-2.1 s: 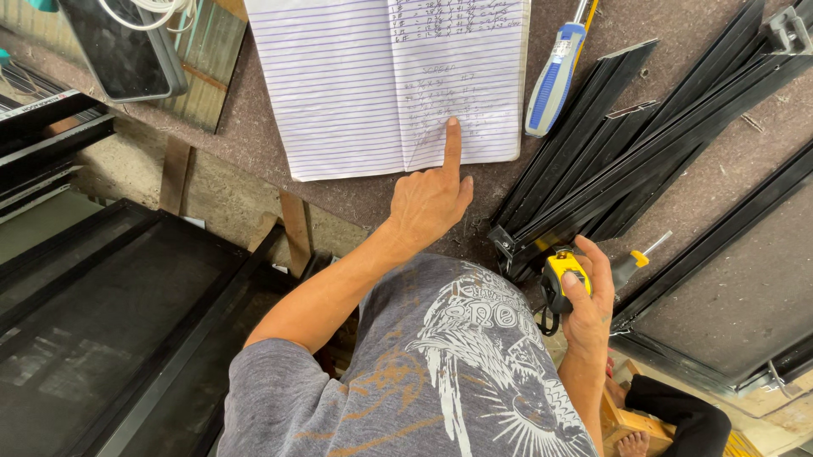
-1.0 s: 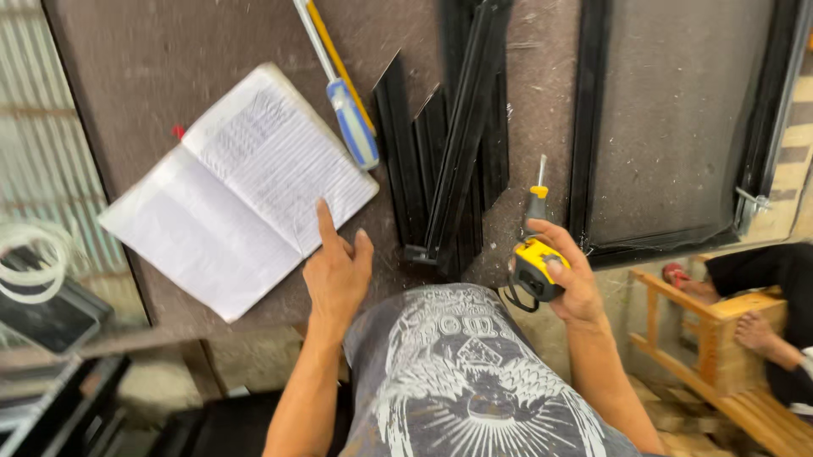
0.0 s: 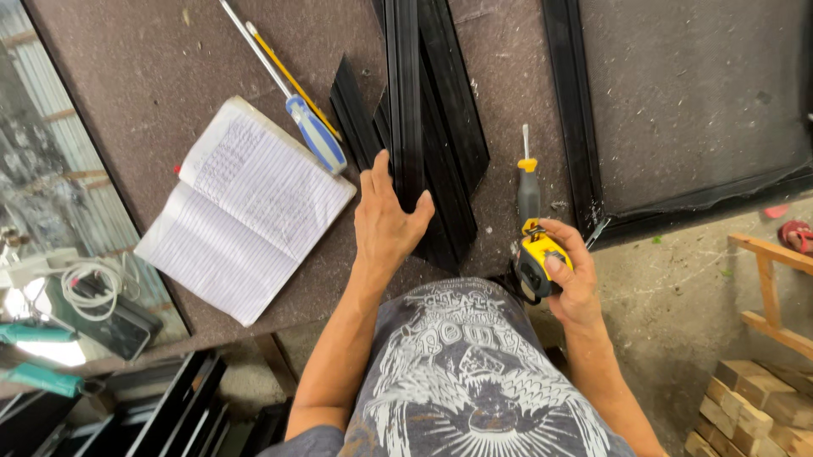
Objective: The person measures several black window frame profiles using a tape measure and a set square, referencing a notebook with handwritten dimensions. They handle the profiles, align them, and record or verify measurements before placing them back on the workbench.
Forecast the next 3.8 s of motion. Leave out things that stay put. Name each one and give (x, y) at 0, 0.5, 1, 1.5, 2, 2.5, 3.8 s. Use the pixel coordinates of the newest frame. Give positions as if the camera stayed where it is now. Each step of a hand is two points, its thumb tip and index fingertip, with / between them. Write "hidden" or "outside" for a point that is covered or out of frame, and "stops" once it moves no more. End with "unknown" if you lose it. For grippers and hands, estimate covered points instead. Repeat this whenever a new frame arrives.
yellow and black tape measure: (540, 264) (546, 264) (541, 249) (502, 254) (463, 255) (599, 281) (541, 276)
short black mitred profile: (361, 137) (361, 137) (361, 137) (383, 166) (413, 141) (369, 103) (374, 160)
black profile with metal corner brackets: (405, 83) (436, 126) (367, 123) stops
left hand: (427, 192)/(382, 146) (467, 180)/(412, 127) (370, 182)/(342, 163) (375, 201)/(369, 180) (427, 235)/(410, 183) (358, 140)/(375, 115) (367, 218)/(364, 205)
right hand: (551, 256)/(545, 221) (558, 261)/(551, 222) (552, 249)/(545, 211) (503, 258)/(494, 207) (459, 276)/(462, 205) (610, 281)/(587, 255) (550, 271)/(535, 246)

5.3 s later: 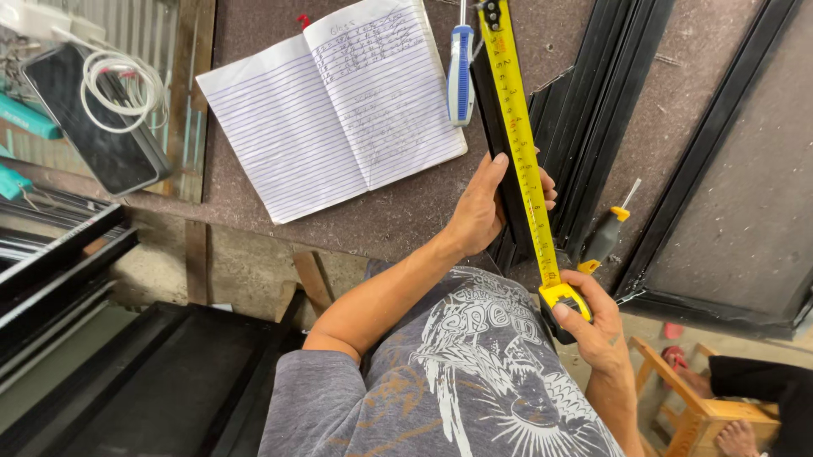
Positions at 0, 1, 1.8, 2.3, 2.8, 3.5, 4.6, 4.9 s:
yellow and black tape measure: (564, 310) (561, 316) (589, 320) (581, 319) (559, 316) (554, 311) (547, 308) (624, 316)
short black mitred profile: (502, 146) (497, 159) (499, 159) (512, 173) (498, 168) (480, 164) (482, 159) (491, 149)
left hand: (499, 155)/(530, 152) (490, 158)/(524, 157) (475, 157)/(519, 157) (482, 156)/(522, 158) (483, 153)/(530, 167) (465, 159)/(503, 159) stops
right hand: (558, 309)/(559, 279) (546, 317)/(558, 286) (583, 319)/(575, 289) (578, 317)/(571, 289) (554, 314)/(546, 286) (542, 317)/(539, 287) (538, 317)/(533, 288) (631, 320)/(623, 287)

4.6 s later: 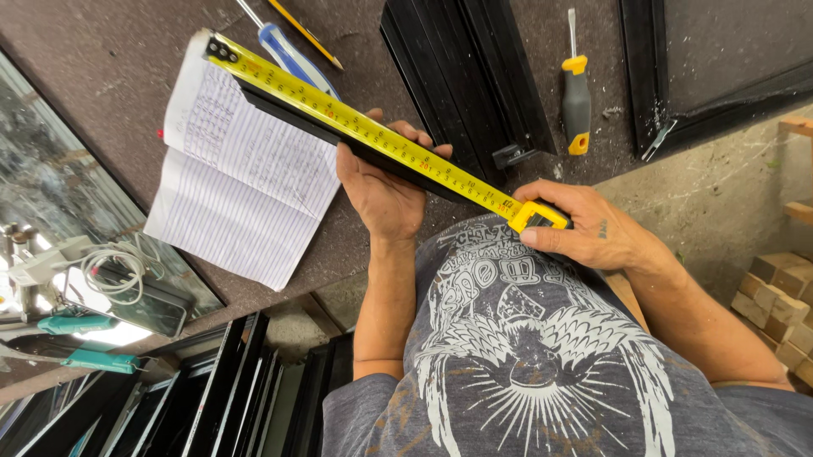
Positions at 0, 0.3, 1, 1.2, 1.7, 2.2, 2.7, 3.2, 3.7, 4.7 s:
yellow and black tape measure: (539, 221) (623, 182) (616, 150) (612, 95) (576, 33) outside outside (512, 19) (534, 16) outside
short black mitred profile: (353, 137) (358, 118) (368, 118) (374, 123) (381, 121) (402, 95) (372, 90) (368, 108) stops
black profile with metal corner brackets: (508, 66) (508, 66) (508, 66) (508, 66) (508, 66) (508, 66) (508, 66) (508, 66) outside outside
left hand: (338, 148)/(381, 116) (344, 140)/(388, 115) (323, 135)/(384, 103) (334, 137)/(387, 123) (390, 136)/(392, 118) (422, 136)/(376, 108) (439, 138)/(417, 100) (429, 143)/(416, 105) (430, 144)/(415, 109) (527, 130)/(508, 74)
right hand: (529, 239)/(518, 207) (630, 185)/(608, 147) (624, 148)/(620, 98) (616, 90)/(628, 39) unknown

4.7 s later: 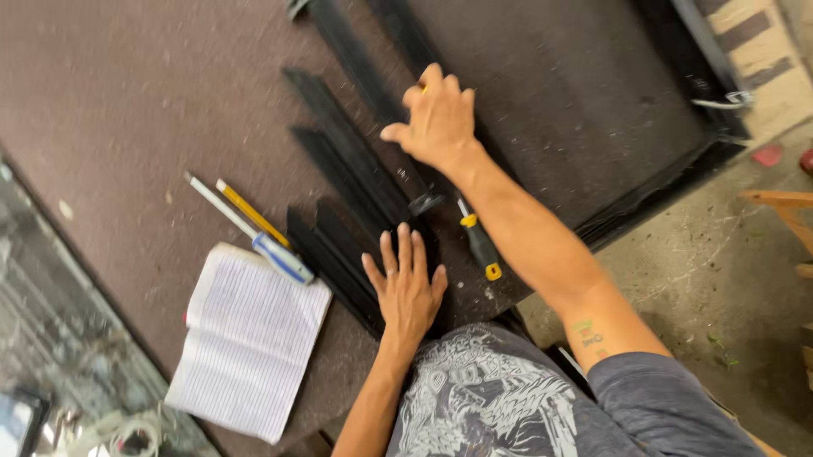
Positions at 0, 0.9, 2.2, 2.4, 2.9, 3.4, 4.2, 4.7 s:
yellow and black tape measure: (423, 89) (551, 354) (681, 245) (671, 248) (654, 262) (634, 290) (658, 276) (627, 293)
black profile with metal corner brackets: (366, 91) (387, 201) stops
left hand: (439, 266)/(412, 234) (438, 272)/(415, 241) (569, 262)/(548, 251) (560, 266)/(544, 256) (551, 271)/(536, 262) (548, 274)/(532, 265) (546, 283)/(536, 274) (647, 330)/(597, 276)
right hand: (385, 137)/(410, 110) (542, 377)/(534, 356) (660, 269)/(682, 193) (651, 272)/(668, 198) (634, 280)/(639, 213) (620, 310)/(607, 248) (644, 295)/(644, 229) (662, 275)/(619, 254)

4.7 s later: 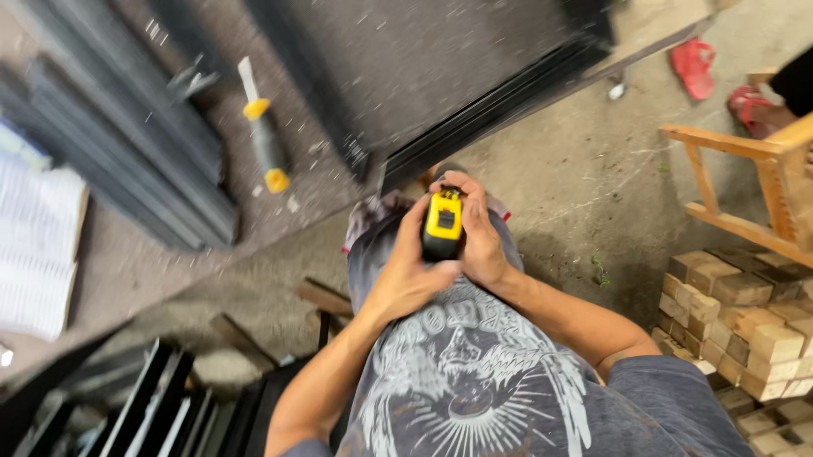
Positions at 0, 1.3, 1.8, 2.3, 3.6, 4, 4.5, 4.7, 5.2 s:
yellow and black tape measure: (443, 223) (357, 259) (444, 286) (423, 272) (379, 274) (364, 282) (310, 333) (308, 336) (328, 313)
black mitred frame profile: (495, 112) (322, 191) (52, 357) (173, 314) (163, 342) (155, 353) (176, 339) (165, 345) (182, 341)
left hand: (451, 264)/(417, 202) (327, 260)/(318, 207) (76, 354)/(53, 338) (104, 358)/(109, 314) (108, 391)/(112, 343) (108, 403)/(111, 351) (126, 391)/(125, 344) (121, 396)/(119, 350) (114, 398)/(111, 352)
right hand: (475, 205)/(453, 178) (356, 292)/(343, 194) (444, 309)/(420, 270) (414, 278)/(396, 249) (379, 288)/(358, 258) (365, 302)/(346, 269) (315, 356)/(291, 319) (313, 359)/(288, 322) (331, 336)/(311, 301)

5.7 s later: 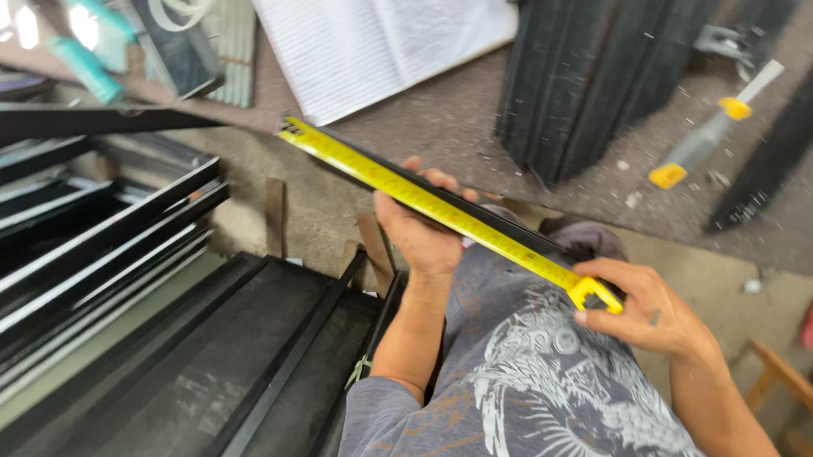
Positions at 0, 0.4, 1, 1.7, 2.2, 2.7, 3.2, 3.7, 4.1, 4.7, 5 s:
yellow and black tape measure: (596, 298) (606, 308) (610, 298) (594, 297) (599, 292) (632, 311) (714, 347) outside outside outside hidden
black mitred frame profile: (426, 194) (425, 195) (413, 201) (423, 201) (446, 151) (512, 115) (556, 74) outside outside outside outside
left hand: (383, 185)/(417, 164) (385, 179)/(418, 160) (373, 180)/(406, 165) (387, 174)/(416, 163) (461, 163)/(449, 141) (558, 120)/(528, 64) (615, 66)/(570, 15) (611, 28)/outside (674, 37)/outside outside (804, 83)/(808, 57)
right hand: (581, 322)/(578, 275) (592, 326)/(586, 280) (593, 322)/(582, 276) (578, 318)/(567, 283) (584, 313)/(578, 271) (621, 328)/(620, 281) (698, 368)/(698, 315) outside outside outside outside

